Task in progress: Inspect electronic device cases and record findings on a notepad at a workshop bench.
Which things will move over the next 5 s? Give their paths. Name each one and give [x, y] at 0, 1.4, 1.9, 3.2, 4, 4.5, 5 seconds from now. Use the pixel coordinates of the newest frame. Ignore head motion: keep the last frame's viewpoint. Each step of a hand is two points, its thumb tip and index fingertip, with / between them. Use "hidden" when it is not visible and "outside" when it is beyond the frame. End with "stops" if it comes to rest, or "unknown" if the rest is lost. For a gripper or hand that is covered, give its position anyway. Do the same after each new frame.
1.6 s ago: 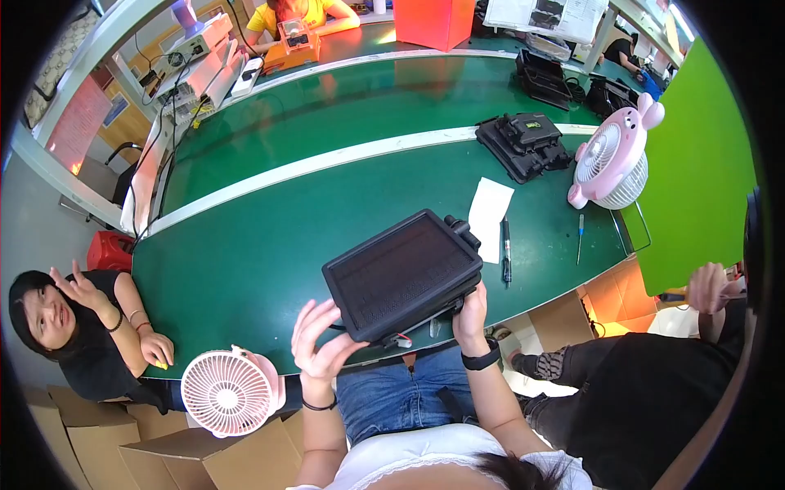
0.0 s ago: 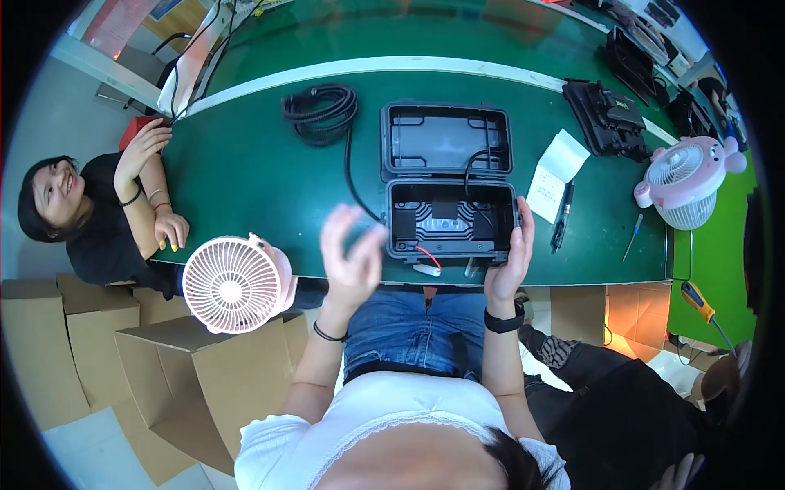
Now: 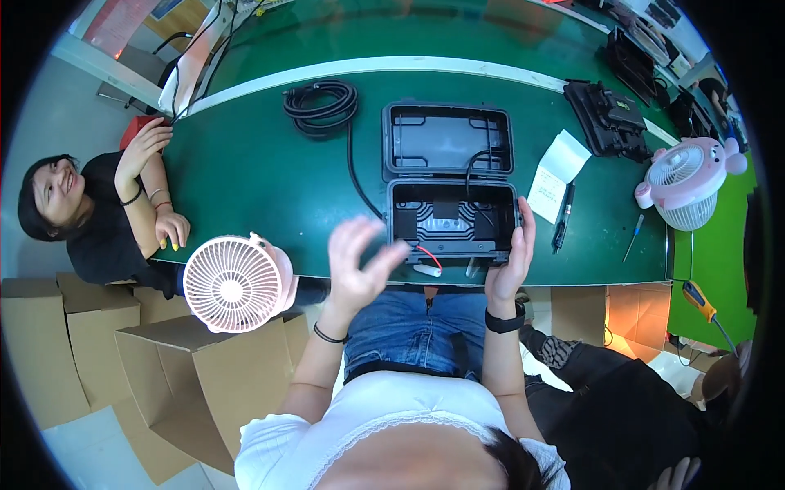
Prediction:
black plastic device case with solar panel lid: [450, 202] [449, 199] [450, 196] [440, 185] [440, 182] stops
left hand: [377, 245]/[394, 236] [464, 278]/[479, 224] [456, 267]/[486, 218] [410, 230]/[365, 198] [405, 212]/[384, 191] [406, 207]/[387, 185] [401, 194]/[385, 182]
right hand: [520, 229]/[521, 198] [509, 238]/[521, 207] [508, 149]/[514, 124] [460, 237]/[500, 181] [466, 225]/[503, 180] [472, 215]/[496, 187] [492, 192]/[500, 178]

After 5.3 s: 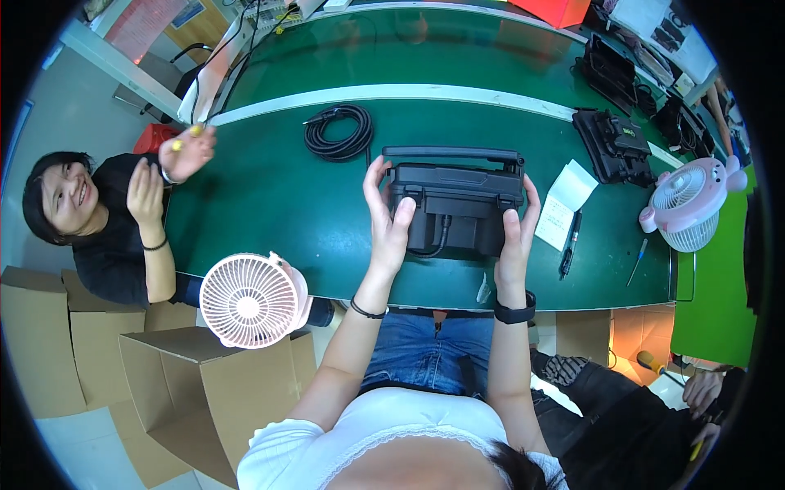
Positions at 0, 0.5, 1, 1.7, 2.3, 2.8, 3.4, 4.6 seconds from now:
black plastic device case with solar panel lid: [454, 202] [451, 195] [452, 181] [449, 176] [453, 183] [446, 187] [442, 185] [436, 261]
left hand: [413, 199]/[378, 157] [412, 193]/[381, 149] [436, 190]/[420, 144] [442, 141]/[449, 135] [430, 160]/[442, 149] [417, 161]/[430, 152] [410, 163]/[423, 153] [426, 316]/[344, 243]
right hand: [508, 208]/[528, 177] [506, 201]/[524, 168] [500, 188]/[518, 160] [498, 172]/[513, 152] [499, 191]/[515, 162] [517, 194]/[506, 179] [511, 182]/[502, 170] [516, 247]/[509, 250]

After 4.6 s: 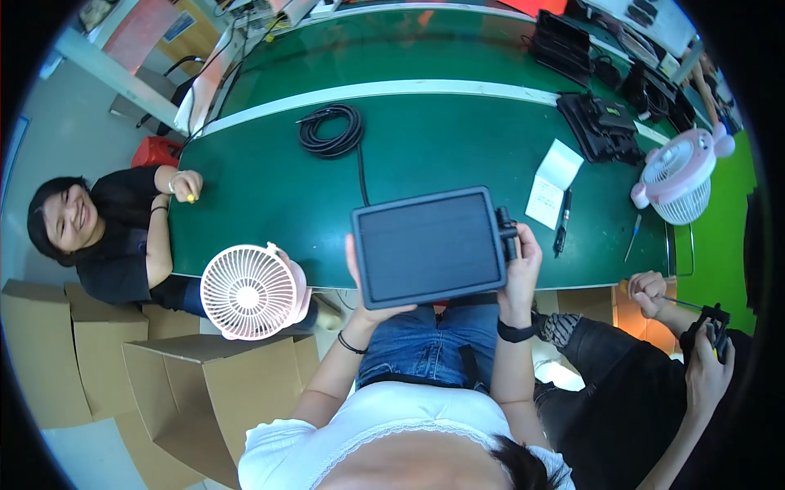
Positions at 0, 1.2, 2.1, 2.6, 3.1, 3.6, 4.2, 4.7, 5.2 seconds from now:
black plastic device case with solar panel lid: [429, 246] [436, 235] [254, 144] [259, 141] stops
black pen: [563, 222] [563, 222] [563, 222] [563, 222] [564, 213] [582, 233] [583, 220] [581, 235] [593, 229]
left hand: [422, 301]/[338, 233] [424, 282]/[367, 196] [282, 148]/[221, 194] [277, 146]/[219, 186] [405, 161]/[415, 154] [533, 260]/[543, 228] [526, 259]/[540, 233] stops
right hand: [506, 228]/[500, 231] [515, 239]/[515, 245] [486, 232]/[482, 228] [495, 230]/[492, 220] [561, 222]/[567, 208] [585, 234]/[583, 221] [575, 222]/[579, 212] [572, 233]/[568, 231] [566, 236]/[606, 211]

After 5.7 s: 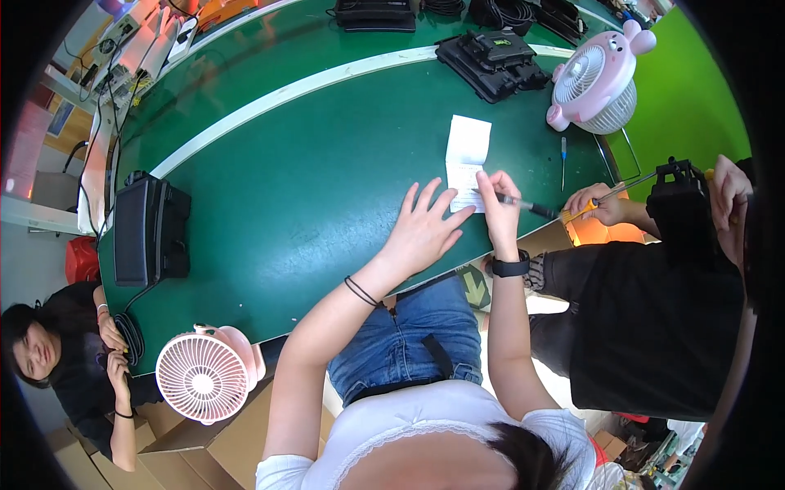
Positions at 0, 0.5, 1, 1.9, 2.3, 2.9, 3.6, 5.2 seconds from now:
black pen: [522, 205] [512, 196] [514, 195] [512, 195] [510, 193] [512, 193] [513, 196] [511, 200]
right hand: [478, 173]/[482, 180] [474, 179]/[488, 193] [475, 181]/[488, 193] [477, 181]/[490, 193] [476, 181]/[489, 192] [477, 181]/[489, 192] [479, 180]/[490, 192] [471, 183]/[485, 195]

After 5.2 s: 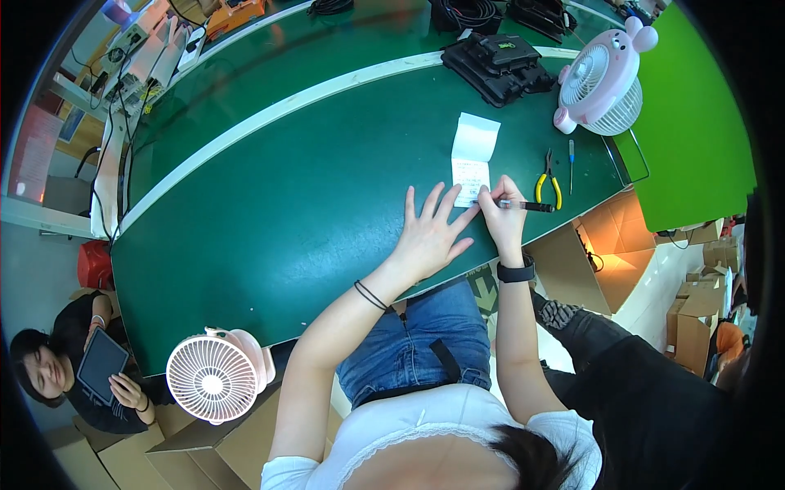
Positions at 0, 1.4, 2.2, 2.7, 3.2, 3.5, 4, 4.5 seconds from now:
black pen: [520, 205] [522, 199] [522, 200] [521, 199] [534, 214] stops
small white notepad: hidden [463, 156] [464, 157] [464, 158] [464, 157] [464, 157] [463, 160] [459, 172]
right hand: [481, 188]/[494, 200] [488, 181]/[500, 196] [488, 183]/[500, 196] [489, 181]/[501, 196] [510, 177]/[517, 195] stops

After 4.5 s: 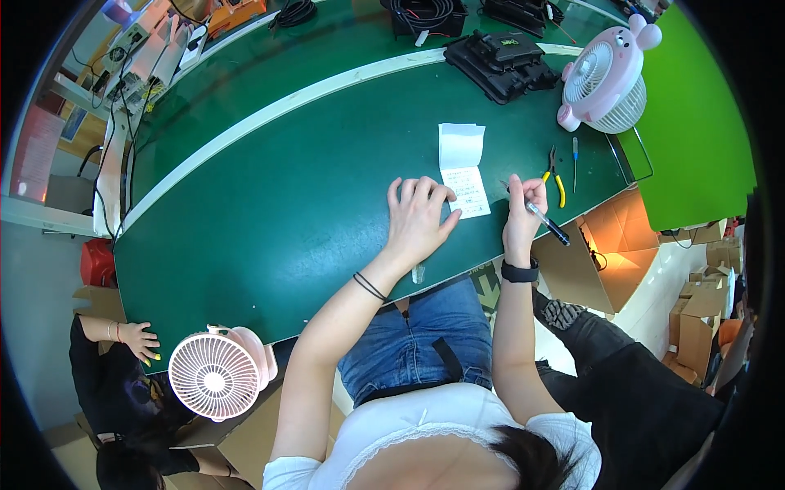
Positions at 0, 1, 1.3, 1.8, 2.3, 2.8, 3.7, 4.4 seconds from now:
black pen: [540, 216] [540, 215] [542, 215] [517, 210] [514, 205] [527, 213] [519, 186] [505, 182]
small white notepad: [462, 169] [463, 168] [463, 167] [477, 184] [476, 184] [477, 185] [477, 185] [472, 178]
left hand: [455, 210]/[449, 199] [455, 202]/[450, 191] [455, 205]/[453, 191] [459, 220]/[457, 204] [460, 219]/[454, 205] [460, 218]/[454, 207] [456, 213]/[465, 181] [455, 213]/[457, 177]
right hand: [513, 176]/[520, 189] [514, 176]/[521, 189] [513, 177]/[521, 189] [485, 184]/[496, 194] [480, 184]/[493, 194] [503, 176]/[513, 183] [506, 177]/[522, 155] [496, 173]/[503, 156]

